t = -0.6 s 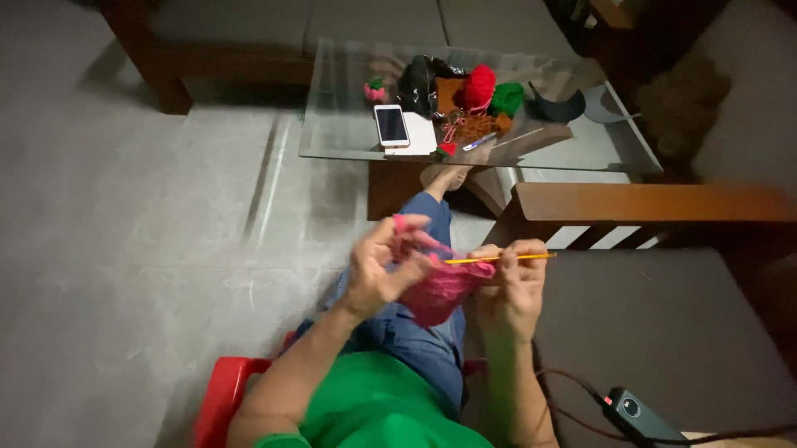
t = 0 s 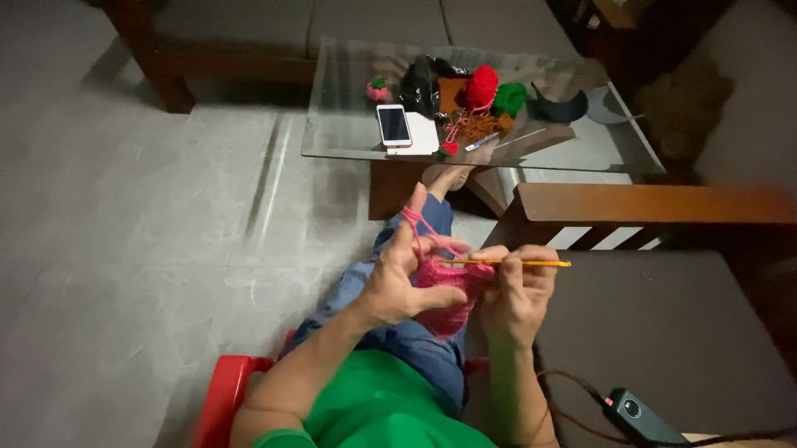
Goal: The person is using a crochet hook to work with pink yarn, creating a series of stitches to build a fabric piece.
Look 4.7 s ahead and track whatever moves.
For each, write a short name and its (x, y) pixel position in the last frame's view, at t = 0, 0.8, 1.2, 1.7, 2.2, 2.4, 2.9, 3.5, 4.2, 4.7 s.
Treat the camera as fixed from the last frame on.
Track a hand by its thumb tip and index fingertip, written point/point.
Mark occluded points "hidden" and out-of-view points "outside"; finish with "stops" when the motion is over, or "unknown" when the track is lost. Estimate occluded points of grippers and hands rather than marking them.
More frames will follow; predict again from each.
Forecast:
orange crochet hook: (504, 263) (514, 265) (522, 265) (490, 264) (512, 258) (518, 257) (520, 269) (481, 300) (512, 288) (494, 266)
pink crochet piece with yarn: (448, 295) (452, 303) (461, 299) (457, 290) (440, 287) (432, 303) (419, 300) (428, 295) (417, 296) (433, 297)
left hand: (465, 310)/(424, 195) (443, 290)/(390, 177) (423, 248)/(398, 270) (476, 288)/(446, 207) (458, 287)/(452, 218) (453, 284)/(456, 219) (443, 281)/(450, 226) (449, 267)/(433, 212) (438, 275)/(446, 229) (457, 281)/(452, 241)
right hand: (512, 256)/(518, 256) (521, 257)/(527, 259) (531, 256)/(536, 260) (481, 301)/(484, 302) (527, 252)/(526, 253) (532, 254)/(531, 252) (522, 265)/(526, 270) (464, 287)/(468, 293) (519, 291)/(521, 290) (492, 260)/(501, 262)

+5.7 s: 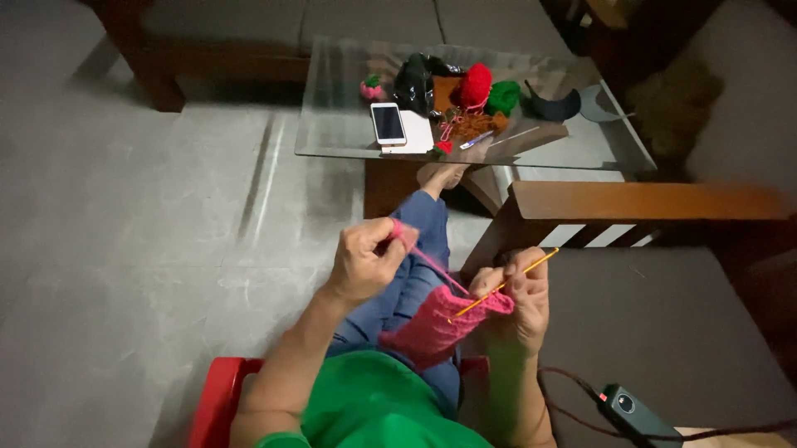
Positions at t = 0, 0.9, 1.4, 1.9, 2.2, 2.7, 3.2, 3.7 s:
orange crochet hook: (504, 284) (482, 276) (521, 279) (494, 263) (490, 274) (468, 275) (492, 274) (510, 279)
pink crochet piece with yarn: (438, 325) (429, 325) (414, 310) (423, 324) (441, 307) (432, 298) (425, 302) (414, 307)
left hand: (408, 237)/(414, 251) (448, 280)/(414, 201) (433, 272)/(420, 199) (443, 284)/(450, 223) (456, 290)/(442, 220) (453, 270)/(428, 210) (439, 267)/(416, 213) (433, 274)/(428, 218)
right hand: (516, 273)/(517, 274) (478, 278)/(488, 276) (524, 275)/(528, 281) (509, 254)/(509, 255) (493, 277)/(493, 272) (451, 277)/(457, 277) (489, 278)/(491, 272) (508, 281)/(508, 275)

